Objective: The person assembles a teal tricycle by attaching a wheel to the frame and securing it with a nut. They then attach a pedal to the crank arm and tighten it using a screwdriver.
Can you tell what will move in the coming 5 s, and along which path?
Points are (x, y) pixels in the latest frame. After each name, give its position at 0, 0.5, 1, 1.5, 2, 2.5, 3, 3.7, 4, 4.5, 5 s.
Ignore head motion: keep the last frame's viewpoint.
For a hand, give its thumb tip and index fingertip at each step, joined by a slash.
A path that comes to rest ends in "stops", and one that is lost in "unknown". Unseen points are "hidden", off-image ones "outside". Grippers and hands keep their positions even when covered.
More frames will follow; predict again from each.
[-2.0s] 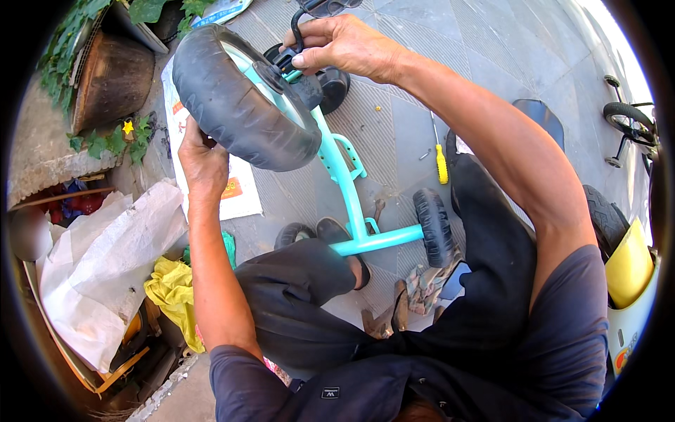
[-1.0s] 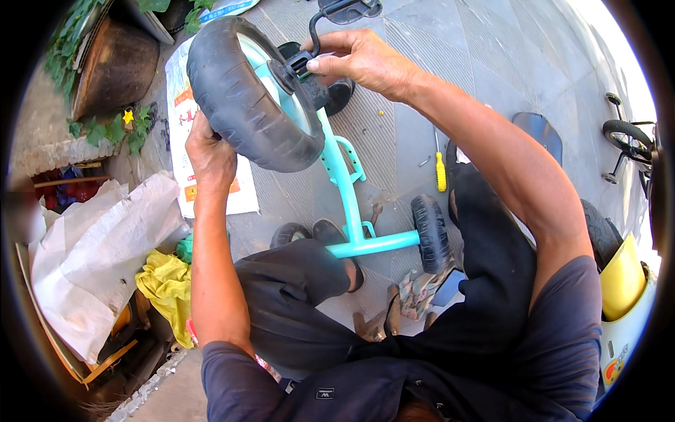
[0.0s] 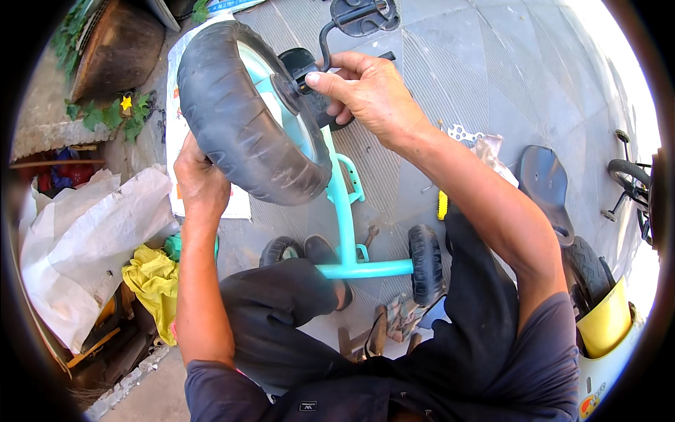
black and teal tricycle wheel with pedals: (254, 112) (258, 114) (253, 117) (260, 112) (281, 104) (290, 100) (302, 93) (311, 85) (311, 87) (316, 84) (321, 88)
left hand: (235, 147)/(224, 128) (204, 135)/(213, 121) (217, 145)/(220, 135) (225, 133)/(227, 119) (254, 135)/(247, 118) (253, 126)/(247, 108) (261, 121)/(253, 104) (251, 115)/(243, 101) (257, 120)/(248, 106) (265, 120)/(252, 102) (266, 120)/(254, 102)
right hand: (309, 79)/(317, 72) (327, 60)/(321, 70) (312, 85)/(323, 59) (318, 75)/(324, 73) (349, 86)/(354, 59) (336, 89)/(326, 65) (340, 85)/(333, 60) (352, 82)/(341, 65) (347, 86)/(333, 64) (354, 77)/(343, 61) (358, 81)/(342, 61)

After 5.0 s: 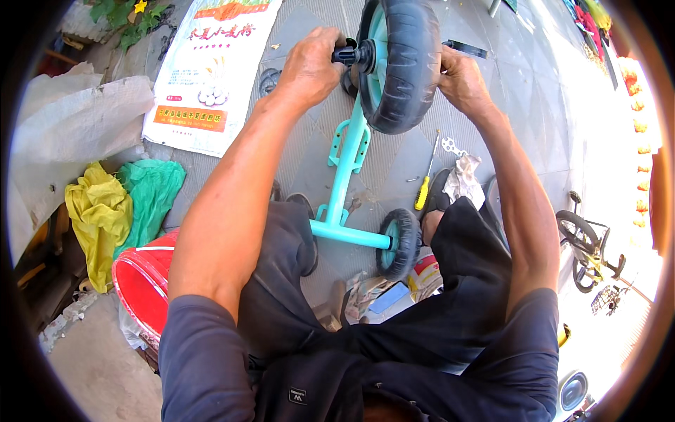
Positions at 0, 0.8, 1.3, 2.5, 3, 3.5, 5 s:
black and teal tricycle wheel with pedals: (399, 63) (392, 68) (396, 68) (409, 72) (403, 72) (407, 74) (409, 74)
left hand: (339, 64)/(339, 44) (334, 77)/(338, 56) (338, 76)/(341, 57) (353, 84)/(349, 66) (352, 87)/(347, 69) (356, 89)/(356, 68) (352, 75)/(355, 68)
right hand: (425, 73)/(419, 54) (418, 73)/(413, 50) (430, 69)/(429, 47) (412, 78)/(435, 66) (405, 88)/(427, 72) (411, 87)/(431, 71) (411, 79)/(431, 67)

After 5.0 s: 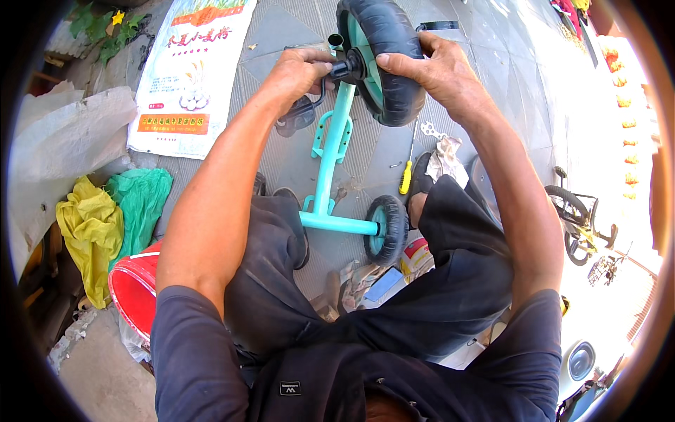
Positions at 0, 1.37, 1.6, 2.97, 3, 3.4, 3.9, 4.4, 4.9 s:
black and teal tricycle wheel with pedals: (382, 61) (371, 53) (372, 56) (359, 63) (361, 63) (356, 65) (349, 56) (363, 56) (375, 53)
left hand: (328, 67)/(330, 60) (319, 63)/(323, 64) (320, 61)/(324, 63) (321, 85)/(321, 67) (320, 84)/(321, 67) (322, 85)/(318, 73) (312, 73)/(313, 60) (310, 67)/(312, 55) (318, 66)/(319, 54)
right hand: (382, 65)/(403, 53) (429, 19)/(432, 26) (439, 29)/(457, 14) (420, 53)/(400, 30) (419, 58)/(399, 34) (398, 63)/(389, 40) (391, 59)/(390, 45) (410, 53)/(405, 32) (358, 60)/(399, 51)

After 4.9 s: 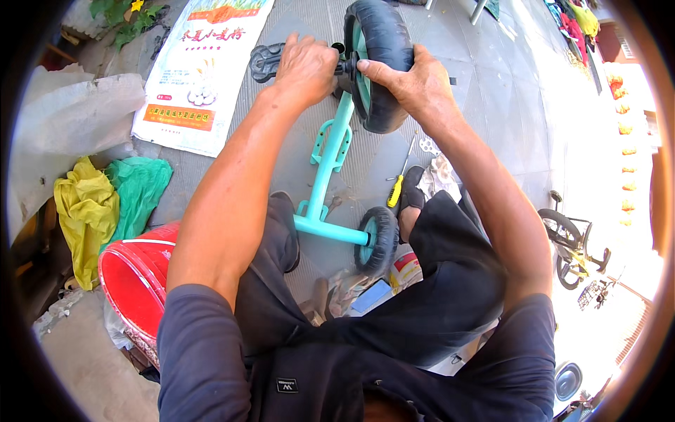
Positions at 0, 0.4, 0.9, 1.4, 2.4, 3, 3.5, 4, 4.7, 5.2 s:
black and teal tricycle wheel with pedals: (379, 65) (363, 63) (354, 61) (354, 64) (375, 65) (363, 67) (359, 68) (350, 54) (374, 64) (377, 47)
left hand: (324, 73)/(326, 62) (314, 74)/(318, 58) (309, 69)/(314, 55) (310, 59)/(318, 42) (318, 61)/(325, 55) (308, 65)/(315, 54) (302, 58)/(312, 44) (301, 41)/(314, 28) (309, 41)/(323, 27) (313, 28)/(322, 10)
right hand: (361, 70)/(402, 65) (389, 57)/(398, 58) (396, 75)/(400, 57) (390, 71)/(395, 62) (398, 70)/(400, 66) (388, 75)/(401, 69) (388, 75)/(400, 69) (394, 70)/(406, 64) (398, 72)/(410, 66) (401, 70)/(402, 56)

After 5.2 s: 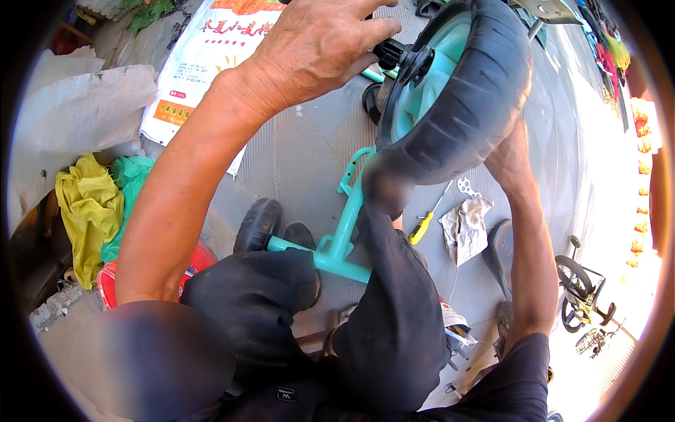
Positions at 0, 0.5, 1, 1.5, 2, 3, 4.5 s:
left hand: (377, 46)/(395, 24) (362, 57)/(359, 29) (391, 36)/(388, 44) (386, 51)/(380, 44) (392, 54)/(386, 52) (390, 40)/(392, 48) (382, 44)/(380, 48)
right hand: (472, 118)/(474, 99) (481, 126)/(481, 117) (475, 118)/(474, 103) (470, 117)/(471, 102) (476, 116)/(473, 101) (478, 116)/(477, 100) (471, 113)/(471, 95)

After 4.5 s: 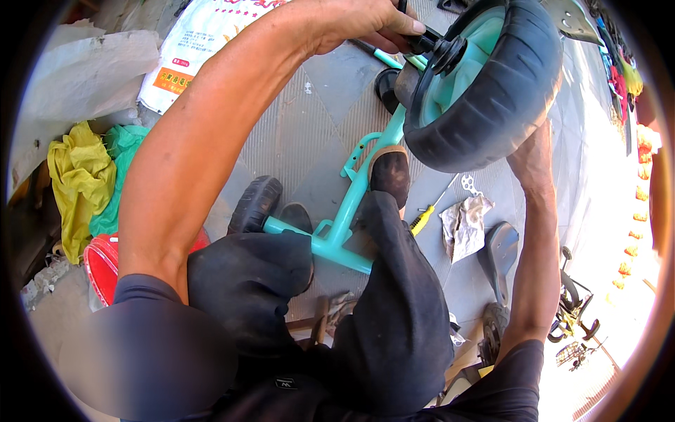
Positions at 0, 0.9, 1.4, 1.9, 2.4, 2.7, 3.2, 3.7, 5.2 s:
black and teal tricycle wheel with pedals: (482, 82) (427, 76) (427, 84) (428, 86) (477, 90) (473, 84) (469, 83) (451, 75) (454, 67)
left hand: (420, 29)/(416, 33) (387, 20)/(387, 21) (383, 19)/(383, 22) (401, 25)/(396, 23) (425, 37)/(413, 37) (429, 27)/(417, 28) (429, 35)/(414, 36) (425, 22)/(422, 31) (424, 29)/(418, 40)
right hand: (497, 114)/(498, 97) (487, 112)/(494, 109) (492, 113)/(502, 112) (484, 109)/(498, 106) (486, 112)/(501, 112) (487, 112)/(499, 107) (480, 111)/(489, 98) (488, 109)/(494, 98) (507, 116)/(511, 106)

